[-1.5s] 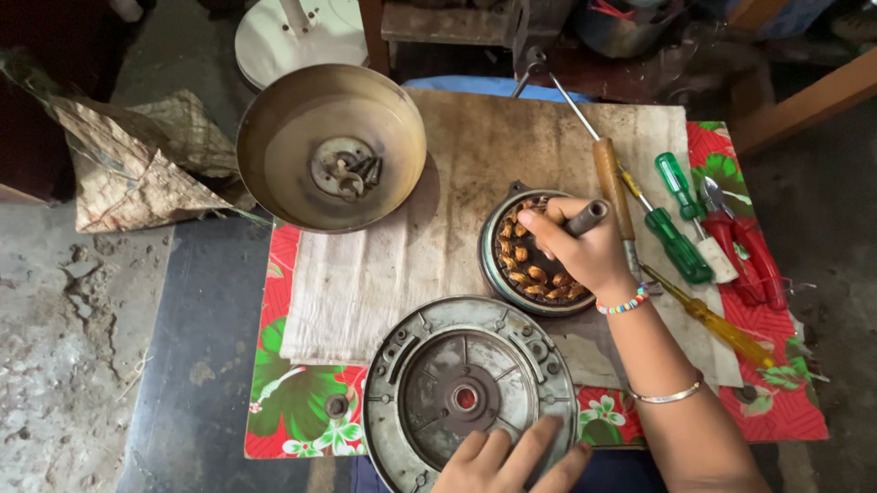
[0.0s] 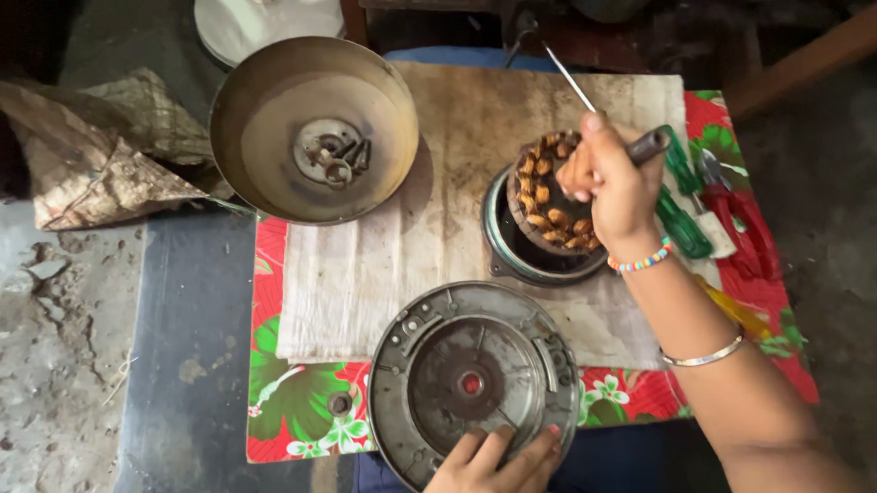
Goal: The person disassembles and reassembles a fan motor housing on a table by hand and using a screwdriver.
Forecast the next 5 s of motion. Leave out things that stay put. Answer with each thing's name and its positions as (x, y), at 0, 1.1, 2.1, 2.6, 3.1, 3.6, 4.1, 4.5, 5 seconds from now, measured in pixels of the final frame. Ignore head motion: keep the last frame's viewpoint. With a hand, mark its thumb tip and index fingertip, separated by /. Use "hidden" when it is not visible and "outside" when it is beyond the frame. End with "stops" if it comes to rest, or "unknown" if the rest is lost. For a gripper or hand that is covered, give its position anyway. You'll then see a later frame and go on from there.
copper-wound stator with shaft: (559, 192) (561, 103) stops
left hand: (536, 453)/(553, 447) (542, 433)/(549, 429) (541, 441)/(563, 425) (543, 448)/(566, 432) (545, 454)/(564, 426) (547, 452)/(565, 422) stops
right hand: (599, 111)/(605, 176) outside/(599, 50) (520, 178)/(542, 172) (527, 190)/(542, 181) (545, 223)/(542, 199) (551, 218)/(545, 199) (546, 222)/(541, 207) stops

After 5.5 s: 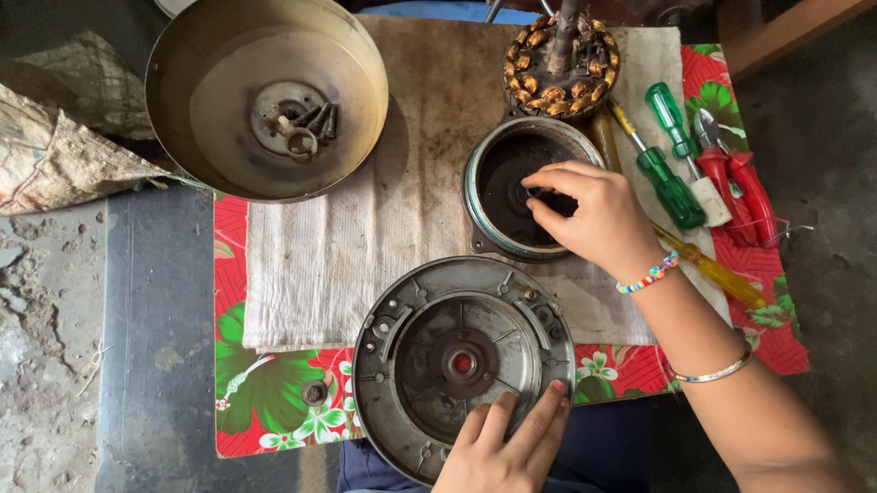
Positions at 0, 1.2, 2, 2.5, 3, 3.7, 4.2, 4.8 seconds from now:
round maroon motor cover with grey inside: (463, 364) (463, 364) (463, 364) (463, 364) (463, 364) (463, 364) (460, 364) (536, 271)
left hand: (540, 436)/(556, 403) (539, 436)/(558, 402) (537, 437)/(557, 407) (537, 435)/(558, 405) (540, 431)/(556, 405) (535, 443)/(555, 408) (528, 453)/(556, 419) (409, 326)/(388, 207)
right hand: (534, 203)/(531, 183) (567, 162)/(579, 128) (561, 156)/(587, 142) (568, 150)/(582, 123) (535, 186)/(529, 173) (572, 176)/(598, 132) (579, 168)/(606, 166) (702, 195)/(608, 182)

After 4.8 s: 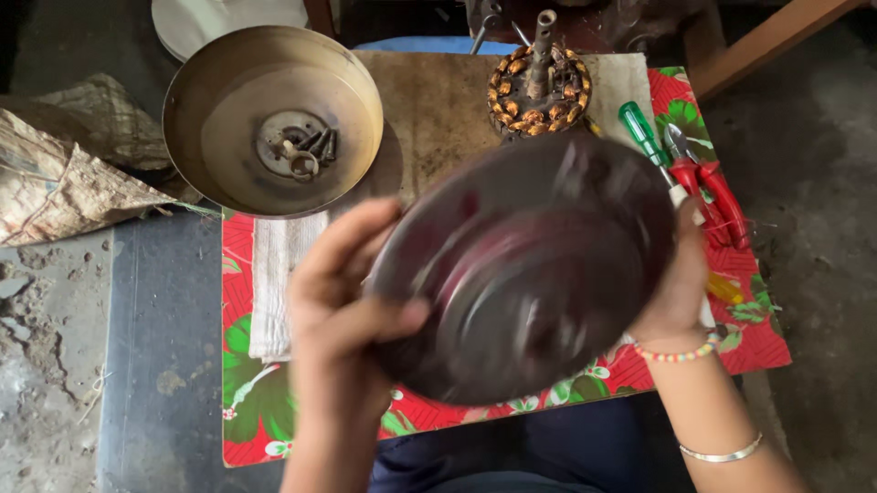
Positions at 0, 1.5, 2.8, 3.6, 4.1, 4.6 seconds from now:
deep motor housing with silver rim: hidden hidden (490, 210) (465, 200) (509, 215) (527, 218)
round maroon motor cover with grey inside: (523, 271) (528, 212) (647, 301) (521, 270) stops
left hand: (407, 321)/(386, 215) (457, 188)/(446, 164) (452, 179)/(426, 135) (417, 227)/(388, 166) (466, 234)/(429, 181) (481, 244)/(438, 173)
right hand: (666, 195)/(585, 188) (603, 180)/(606, 148) (731, 324)/(752, 314) (608, 236)/(598, 181) (559, 246)/(592, 184) (580, 257)/(596, 205)

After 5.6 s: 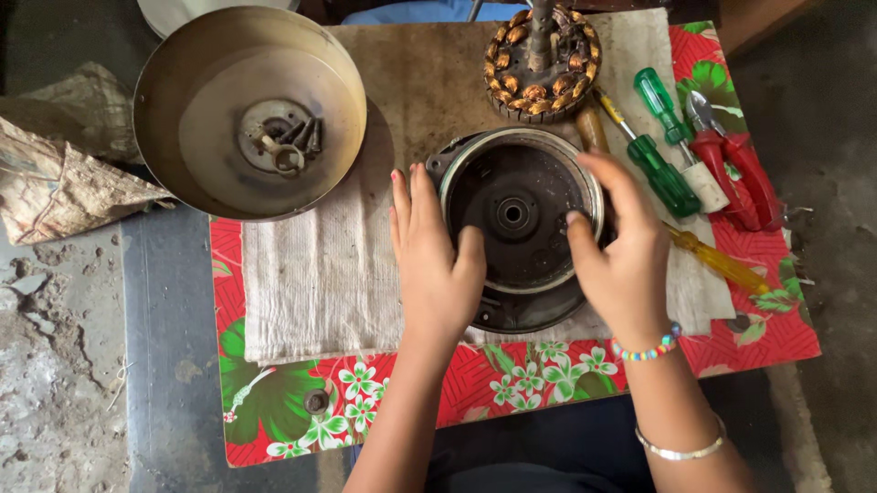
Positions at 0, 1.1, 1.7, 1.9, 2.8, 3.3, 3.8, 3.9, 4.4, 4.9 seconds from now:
deep motor housing with silver rim: (521, 211) (516, 211) (518, 212) (513, 228) (478, 227) (511, 197) (484, 220) (474, 226) hidden hidden
round maroon motor cover with grey inside: (521, 274) (521, 274) (521, 274) (521, 248) (776, 141) (628, 105) (507, 184) (509, 193) (504, 212) (498, 212)
left hand: (464, 232)/(413, 168) (461, 185)/(443, 145) (448, 215)/(423, 120) (457, 206)/(417, 102) (422, 218)/(394, 125) (464, 169)/(451, 114) (428, 202)/(416, 132) (417, 204)/(411, 139) (414, 189)/(428, 171) (423, 193)/(412, 160)
right hand: (579, 218)/(587, 158) (578, 184)/(567, 160) (600, 248)/(610, 198) (597, 249)/(615, 200) (743, 168)/(758, 113) (691, 158)/(659, 137) (518, 315)/(482, 313) (492, 327)/(462, 318) (517, 268)/(518, 254) (607, 218)/(638, 155)

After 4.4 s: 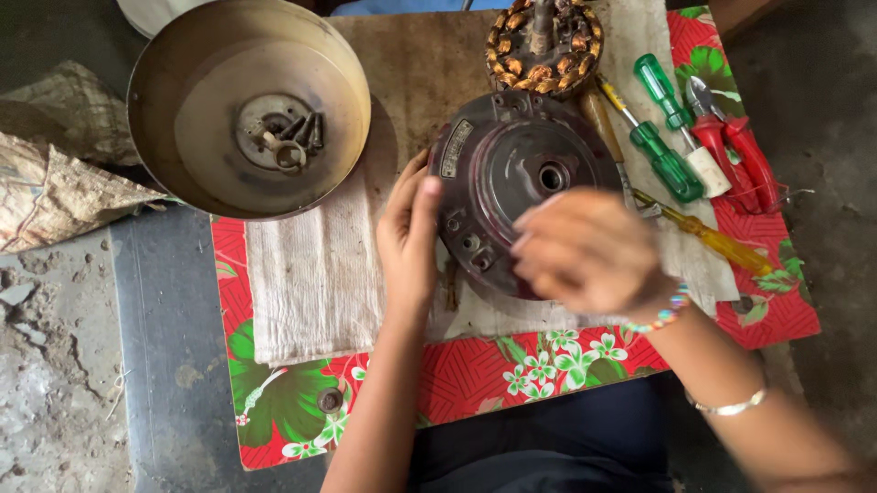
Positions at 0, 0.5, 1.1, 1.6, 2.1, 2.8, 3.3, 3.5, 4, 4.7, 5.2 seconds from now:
dark metal bolt: (306, 130) (306, 130) (306, 130) (306, 130) (306, 130) (322, 117) (340, 102) (401, 165) (458, 264) (497, 215) (477, 233)
left hand: (426, 179)/(437, 161) (434, 183)/(421, 152) (422, 197)/(407, 146) (420, 197)/(413, 147) (389, 193)/(372, 147) (303, 146)/(281, 137) (328, 125)/(309, 122) (383, 183)/(364, 176) (467, 294)/(455, 274) (407, 254)/(403, 229) (416, 259)/(399, 226)
right hand: (534, 252)/(536, 237) (615, 201)/(644, 138) (602, 215)/(611, 185) (603, 159)/(614, 119) (611, 159)/(611, 142) (606, 161)/(604, 147) (624, 175)/(635, 164) (555, 200)/(553, 196) (477, 282)/(469, 252) (512, 227)/(493, 206) (507, 237)/(472, 219)

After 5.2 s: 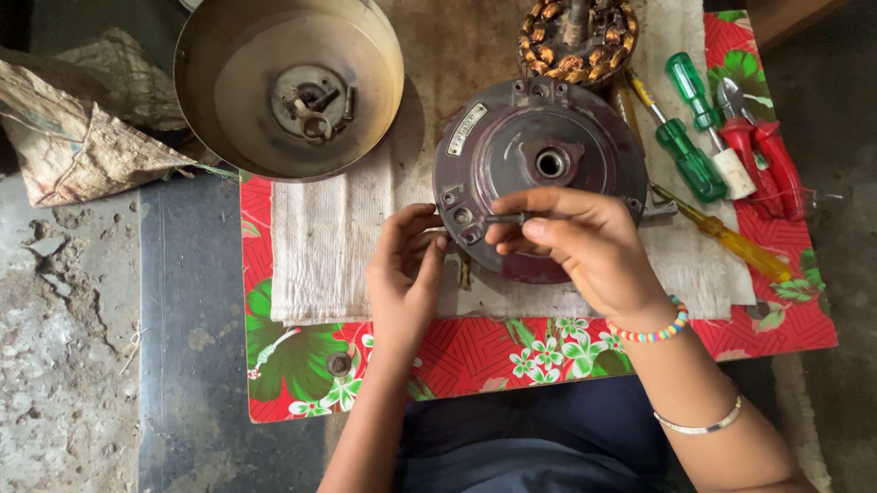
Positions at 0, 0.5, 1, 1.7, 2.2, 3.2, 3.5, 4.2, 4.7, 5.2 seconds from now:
round maroon motor cover with grey inside: (540, 178) (540, 178) (540, 178) (540, 178) (540, 178) (546, 176) (547, 174) (548, 176) (565, 147) (562, 137)
dark metal bolt: (506, 218) (472, 211) (469, 212) (466, 213) (466, 213) (469, 212) (469, 212) (469, 212) hidden hidden
left hand: (441, 240)/(428, 206) (432, 242)/(430, 193) (431, 240)/(429, 193) (439, 242)/(436, 194) (445, 248)/(434, 188) (408, 234)/(445, 208) (404, 232)/(438, 211) (410, 240)/(442, 198) (416, 208)/(465, 151) (376, 218)/(399, 183)
right hand: (536, 222)/(502, 202) (487, 212)/(471, 201) (476, 225)/(461, 214) (474, 212)/(473, 205) (493, 214)/(477, 209) (598, 167)/(590, 141) (595, 167)/(590, 136) (540, 292)/(525, 202) (595, 197)/(605, 146) (597, 166)/(605, 125)

